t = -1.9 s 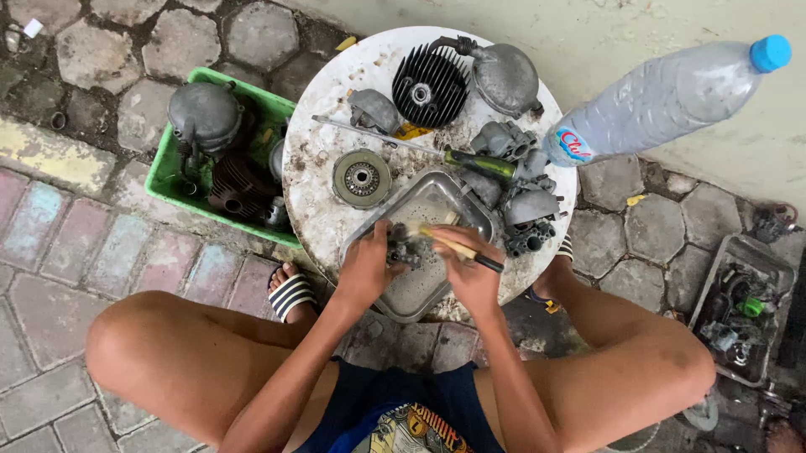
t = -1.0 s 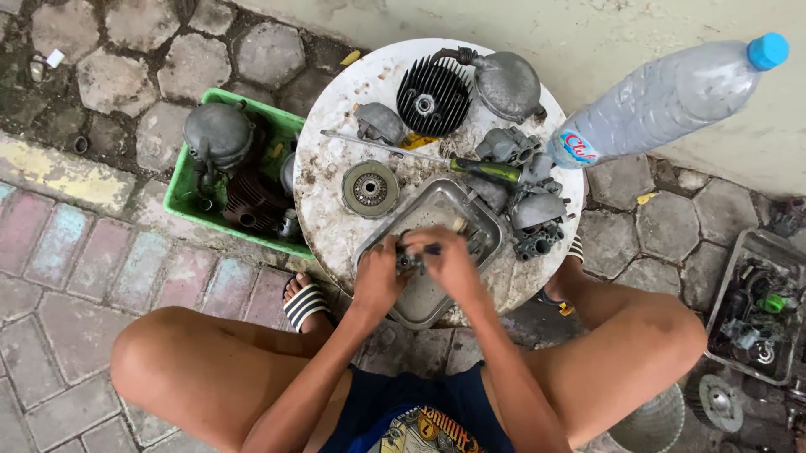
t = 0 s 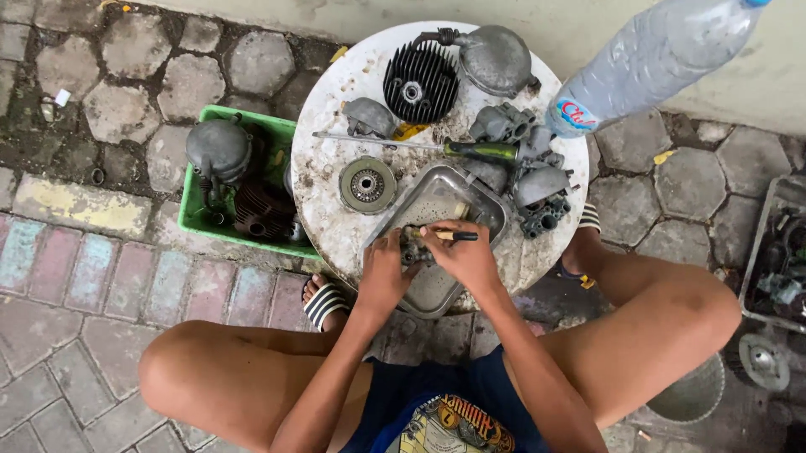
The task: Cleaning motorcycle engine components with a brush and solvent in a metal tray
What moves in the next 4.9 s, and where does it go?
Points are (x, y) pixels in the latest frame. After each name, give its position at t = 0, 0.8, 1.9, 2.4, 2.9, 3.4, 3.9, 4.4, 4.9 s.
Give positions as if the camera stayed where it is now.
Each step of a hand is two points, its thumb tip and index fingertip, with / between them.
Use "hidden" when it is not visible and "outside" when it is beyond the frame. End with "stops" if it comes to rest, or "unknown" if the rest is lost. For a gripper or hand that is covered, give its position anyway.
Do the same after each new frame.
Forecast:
wooden-handled paintbrush with black tip: (440, 235) (449, 233) (459, 256) (457, 255) (452, 252) (455, 256) (465, 247) (491, 244) (475, 272)
small grey metal carburetor body: (412, 249) (419, 249) (415, 246) (419, 246) (417, 246) (417, 247) (417, 246) (418, 244) (429, 239)
left hand: (418, 264)/(398, 229) (419, 268)/(399, 237) (422, 263)/(399, 236) (421, 256)/(410, 222) (424, 265)/(410, 238) (425, 261)/(411, 233) (407, 271)/(410, 239) (397, 263)/(401, 242) (436, 264)/(412, 243)
right hand: (425, 225)/(425, 229) (439, 230)/(438, 242) (450, 256)/(444, 256) (445, 248)/(445, 271) (441, 248)/(434, 255) (441, 252)/(433, 255) (458, 248)/(453, 248) (473, 240)/(473, 255) (461, 271)/(463, 279)

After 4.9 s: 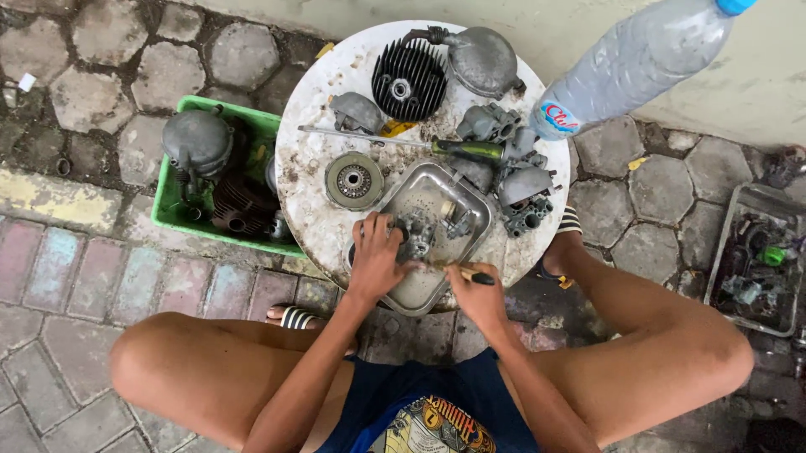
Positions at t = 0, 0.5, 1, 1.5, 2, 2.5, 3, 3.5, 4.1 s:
wooden-handled paintbrush with black tip: (460, 272) (471, 254) (470, 260) (464, 268) (464, 270) (467, 262) (464, 251) (464, 244) (464, 243)
left hand: (421, 263)/(397, 242) (401, 250)/(395, 242) (404, 256)/(392, 249) (396, 251)/(395, 250) (391, 257)/(395, 253) (402, 259)/(395, 251) (406, 254)/(398, 250) (422, 266)/(418, 249) (431, 266)/(424, 253)
right hand: (446, 270)/(448, 279) (464, 254)/(452, 263) (466, 257)/(459, 272) (458, 256)/(460, 285) (457, 267)/(449, 283) (462, 261)/(455, 262) (460, 249)/(450, 257) stops

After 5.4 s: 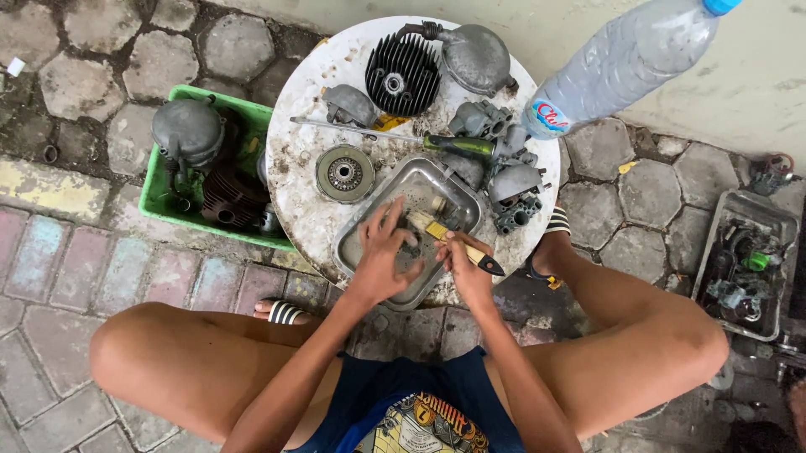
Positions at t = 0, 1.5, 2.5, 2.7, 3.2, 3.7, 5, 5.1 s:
wooden-handled paintbrush with black tip: (455, 242) (473, 237) (430, 256) (449, 243) (482, 235) (469, 238) (457, 239) (466, 233)
left hand: (423, 261)/(416, 245) (417, 253)/(406, 224) (416, 255)/(404, 224) (417, 250)/(405, 222) (416, 260)/(410, 242) (424, 260)/(413, 246) (400, 247)/(376, 222) (401, 246)/(376, 223)
right hand: (452, 237)/(437, 244) (471, 231)/(453, 246) (422, 248)/(425, 265) (442, 237)/(435, 258) (477, 231)/(460, 241) (464, 235)/(450, 238) (451, 231)/(441, 245) (461, 228)/(444, 249)

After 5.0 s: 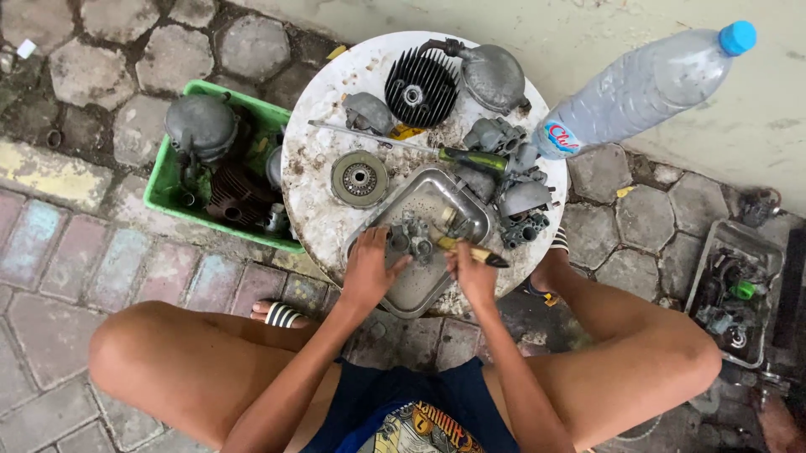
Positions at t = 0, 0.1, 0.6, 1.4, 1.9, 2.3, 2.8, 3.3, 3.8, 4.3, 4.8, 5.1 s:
wooden-handled paintbrush with black tip: (466, 250) (475, 244) (463, 262) (446, 290) (475, 265) (469, 263) (471, 262) (469, 264) (479, 260) (422, 295) (426, 264) (422, 258)
left hand: (409, 255)/(387, 229) (410, 254)/(387, 230) (406, 254)/(393, 215) (407, 256)/(397, 220) (410, 269)/(402, 237) (409, 278)/(402, 256) (405, 276)/(396, 253) (448, 289)/(407, 251) (414, 291)/(400, 256) (402, 271)/(383, 242) (397, 256)/(389, 227) (406, 252)/(387, 218)
right hand: (461, 242)/(449, 255) (471, 240)/(453, 259) (455, 254)/(447, 273) (433, 284)/(432, 297) (472, 248)/(459, 279) (464, 248)/(451, 274) (468, 247)/(453, 269) (465, 248)/(451, 272) (470, 250)/(458, 269) (416, 293)/(419, 303) (420, 249)/(418, 271) (416, 251)/(419, 269)

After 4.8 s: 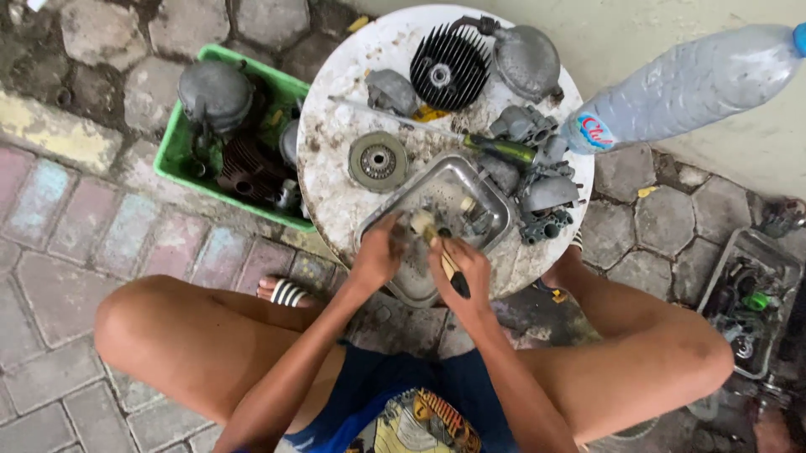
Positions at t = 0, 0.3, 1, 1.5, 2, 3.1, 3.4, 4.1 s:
wooden-handled paintbrush with black tip: (442, 255) (437, 248) (442, 284) (441, 291) (483, 276) (485, 242) (483, 245) (485, 248)
left hand: (410, 244)/(403, 213) (420, 240)/(403, 203) (414, 245)/(424, 212) (399, 238)/(423, 217) (419, 241)/(421, 215) (432, 250)/(428, 214) (437, 250)/(429, 221) (433, 256)/(435, 240)
right hand: (437, 240)/(433, 262) (431, 240)/(433, 260) (432, 268)/(423, 290) (433, 272)/(437, 289) (473, 265)/(472, 282) (479, 226)/(460, 254) (475, 232)/(460, 255) (481, 240)/(467, 242)

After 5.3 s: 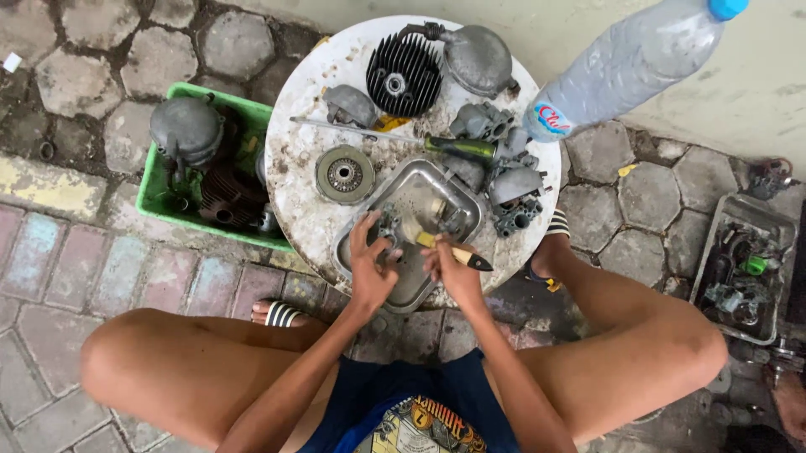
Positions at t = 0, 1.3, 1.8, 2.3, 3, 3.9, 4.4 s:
wooden-handled paintbrush with black tip: (447, 249) (448, 226) (429, 226) (421, 232) (459, 206) (431, 212) (439, 215)
left hand: (397, 242)/(393, 245) (395, 270)/(398, 265) (396, 264)/(398, 262) (393, 270)/(400, 262) stops
right hand: (441, 241)/(423, 254) (452, 216)/(442, 243) (423, 219)/(425, 234) (405, 231)/(411, 256) (456, 203)/(442, 218) (422, 213)/(421, 235) (429, 210)/(432, 240)

